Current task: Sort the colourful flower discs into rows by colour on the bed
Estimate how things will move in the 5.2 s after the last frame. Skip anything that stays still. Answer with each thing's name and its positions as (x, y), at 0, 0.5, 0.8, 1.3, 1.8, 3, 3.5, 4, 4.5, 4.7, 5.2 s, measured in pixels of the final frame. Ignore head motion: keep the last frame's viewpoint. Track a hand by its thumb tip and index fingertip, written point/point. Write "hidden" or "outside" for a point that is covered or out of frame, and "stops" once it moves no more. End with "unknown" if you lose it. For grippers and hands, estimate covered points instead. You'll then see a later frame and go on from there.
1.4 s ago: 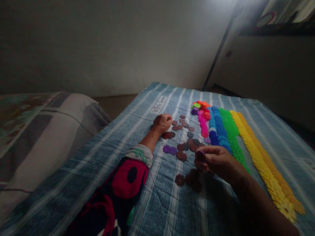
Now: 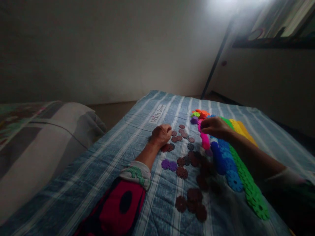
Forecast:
purple flower disc: (200, 123) (194, 119) (194, 120) hidden hidden hidden hidden hidden hidden hidden hidden
light purple flower disc: (209, 153) (209, 153) (209, 153) (209, 153) (208, 152) (199, 116) hidden hidden hidden hidden hidden
purple flower disc: (173, 167) (173, 167) (173, 167) (173, 167) (173, 167) (173, 167) (173, 167) (171, 166) (167, 165) (165, 165) hidden
purple flower disc: (165, 165) (165, 165) (165, 165) (165, 165) (165, 165) (165, 165) (165, 165) (165, 165) (165, 165) (165, 165) (184, 136)
right hand: (203, 131)/(203, 133) (198, 119)/(198, 120) (196, 119)/(195, 118) (209, 136)/(211, 138) (211, 153)/(208, 153) (197, 114)/(201, 117) (183, 149)/(184, 152) (173, 173)/(176, 169) (168, 168)/(168, 168) (167, 169)/(168, 167) (158, 168)/(160, 169)

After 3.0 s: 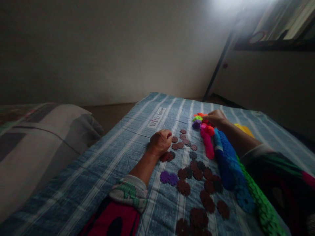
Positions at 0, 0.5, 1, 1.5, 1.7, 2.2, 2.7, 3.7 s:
purple flower disc: (173, 179) (173, 179) (172, 179) (167, 178) (165, 177) hidden hidden hidden
purple flower disc: (165, 177) (165, 177) (165, 177) (165, 177) (165, 177) (187, 143) (199, 123) hidden
right hand: (200, 118)/(205, 122) (185, 159)/(186, 162) (174, 188)/(177, 182) (168, 182)/(168, 181) (166, 183)/(168, 180) (156, 182)/(159, 183) (200, 126)/(201, 127) (198, 128)/(200, 129)

